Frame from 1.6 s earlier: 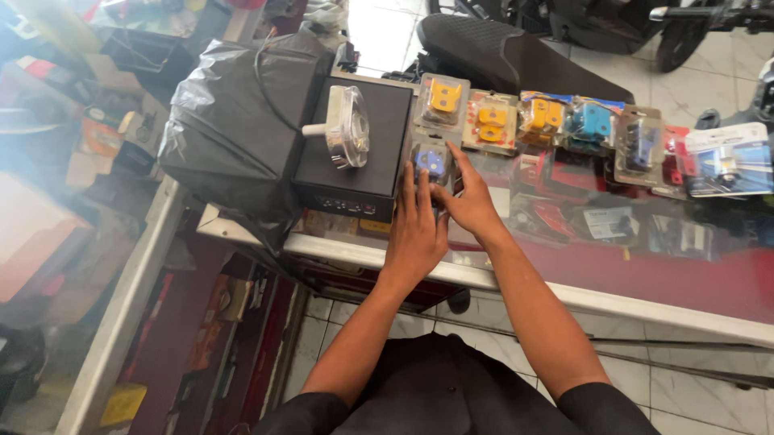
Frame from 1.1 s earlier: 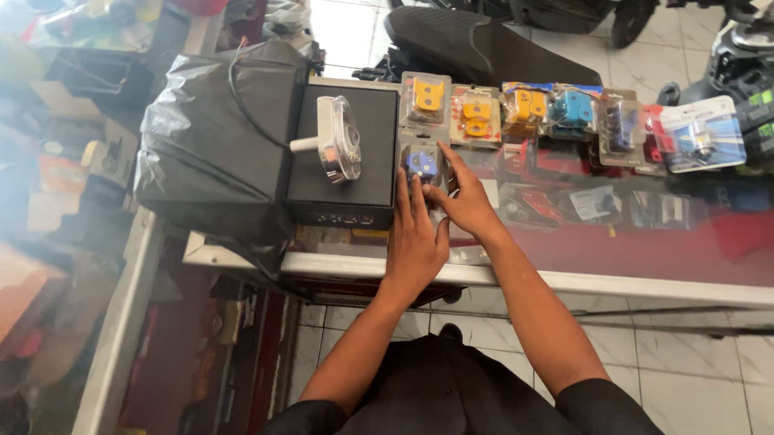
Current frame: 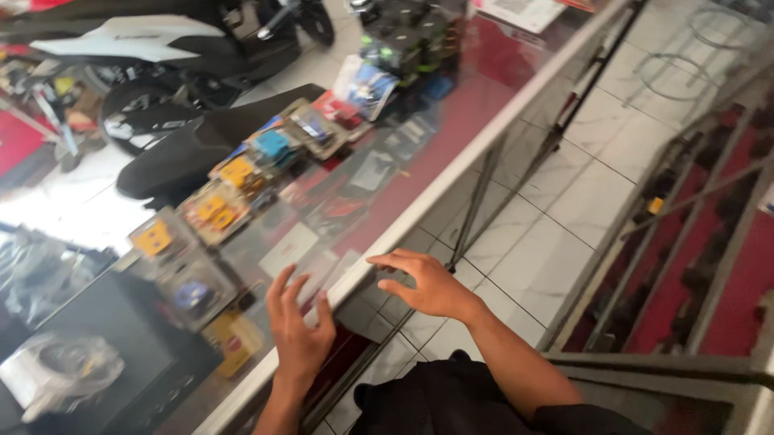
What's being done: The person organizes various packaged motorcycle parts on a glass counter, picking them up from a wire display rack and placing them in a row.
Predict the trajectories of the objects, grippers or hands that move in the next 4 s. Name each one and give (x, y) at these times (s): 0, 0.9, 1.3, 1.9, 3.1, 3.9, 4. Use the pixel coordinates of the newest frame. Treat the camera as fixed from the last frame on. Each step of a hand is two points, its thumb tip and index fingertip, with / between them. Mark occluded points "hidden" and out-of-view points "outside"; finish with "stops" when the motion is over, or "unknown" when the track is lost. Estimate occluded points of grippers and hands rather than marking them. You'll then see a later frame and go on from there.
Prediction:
left hand: (323, 294)/(306, 275) (618, 305)/(627, 268) (684, 300)/(705, 264) (751, 230)/outside outside outside outside
right hand: (381, 288)/(369, 261) (660, 303)/(659, 274) (712, 301)/(738, 275) (761, 232)/outside outside outside outside

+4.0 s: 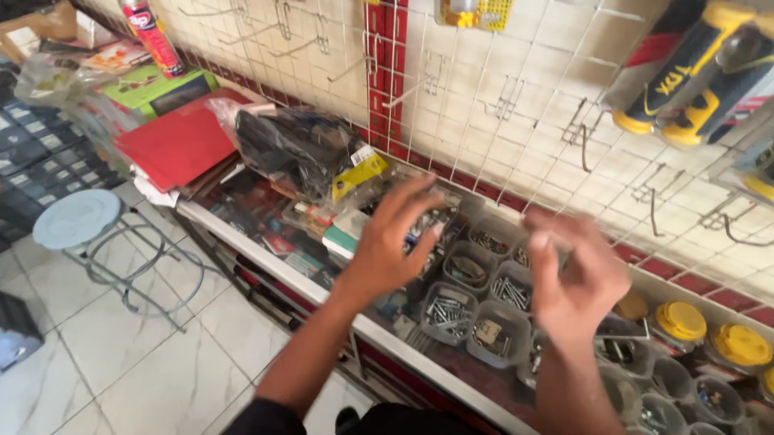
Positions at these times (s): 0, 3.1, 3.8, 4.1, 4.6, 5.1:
yellow ANOM blister pack with gold part: (473, 10) (389, 17) (377, 217) (391, 275) (403, 357) outside
right hand: (538, 233)/(535, 219) (388, 51)/outside (381, 247)/(396, 215) (402, 303)/(410, 271) (428, 389)/(423, 347) outside

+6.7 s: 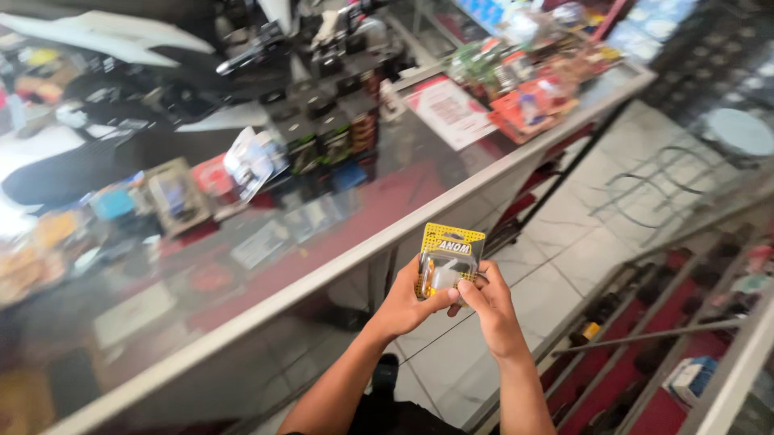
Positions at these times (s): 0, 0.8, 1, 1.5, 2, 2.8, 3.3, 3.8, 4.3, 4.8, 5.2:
yellow ANOM blister pack with gold part: (450, 262) (287, 295) (227, 305) (77, 341) (14, 354) outside outside outside (40, 277) (15, 284) (1, 285)
left hand: (456, 292)/(451, 262) (267, 370)/(252, 326) (183, 399)/(167, 345) outside outside outside outside outside outside outside outside
right hand: (464, 283)/(459, 271) (283, 341)/(278, 324) (203, 364)/(203, 346) outside outside outside outside outside outside outside outside

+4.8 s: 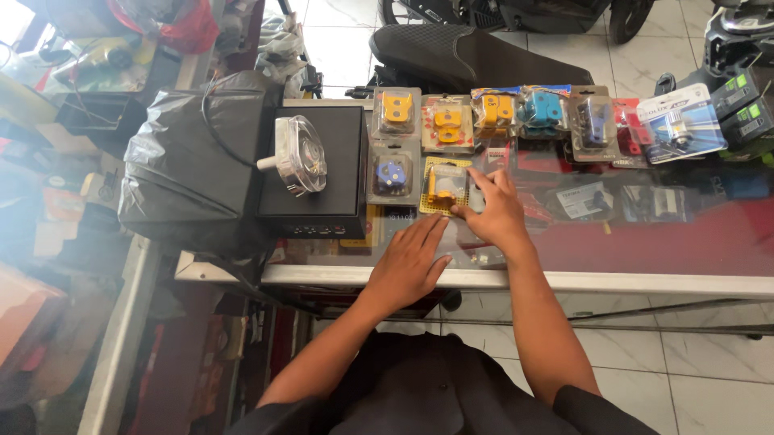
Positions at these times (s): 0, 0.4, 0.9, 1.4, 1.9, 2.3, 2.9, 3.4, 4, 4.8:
yellow ANOM blister pack with gold part: (445, 186) (442, 182) (440, 178) (428, 198) (428, 198) (428, 198) (428, 198) hidden hidden hidden
left hand: (448, 260)/(443, 219) (448, 257)/(439, 216) (451, 254)/(440, 215) (464, 260)/(452, 219) (472, 266)/(469, 225) (578, 392)/(612, 356) outside outside outside outside
right hand: (452, 210)/(469, 169) (451, 205)/(464, 163) (450, 202)/(462, 161) (453, 194)/(465, 175) (472, 226)/(480, 203) (600, 380)/(608, 366) outside outside outside outside

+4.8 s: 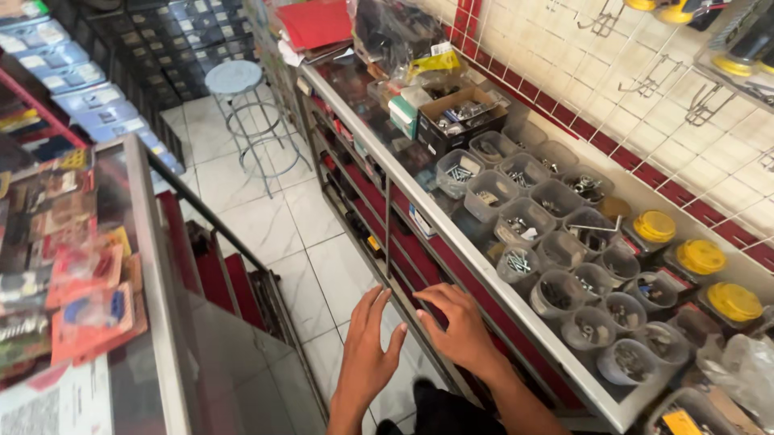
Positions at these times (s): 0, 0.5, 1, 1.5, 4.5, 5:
left hand: (404, 327)/(386, 290) (390, 223)/(379, 192) (413, 124)/(410, 95) (427, 80)/(431, 53) unknown
right hand: (419, 313)/(417, 295) (397, 205)/(396, 191) (418, 120)/(418, 109) (440, 104)/(444, 94) outside outside

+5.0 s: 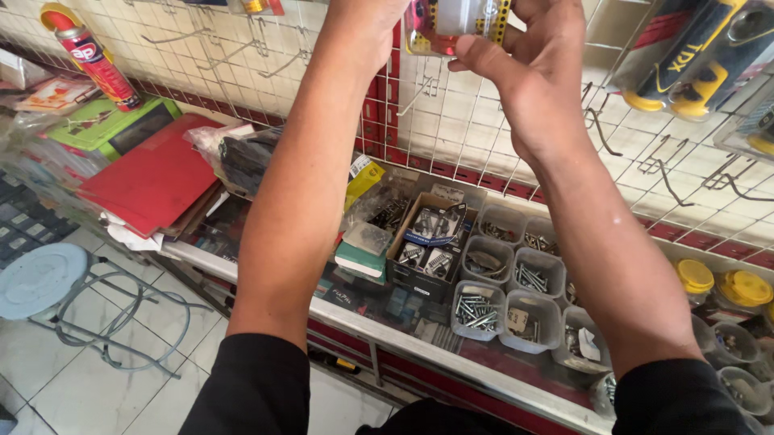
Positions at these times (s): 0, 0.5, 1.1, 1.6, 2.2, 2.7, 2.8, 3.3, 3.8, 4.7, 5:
yellow ANOM blister pack with red part: (456, 14) (444, 48) (397, 248) (380, 340) outside outside outside outside outside hidden hidden
right hand: (468, 39)/outside (443, 103)/(478, 47) (415, 280)/(420, 240) (412, 360)/(394, 324) outside outside outside outside outside unknown

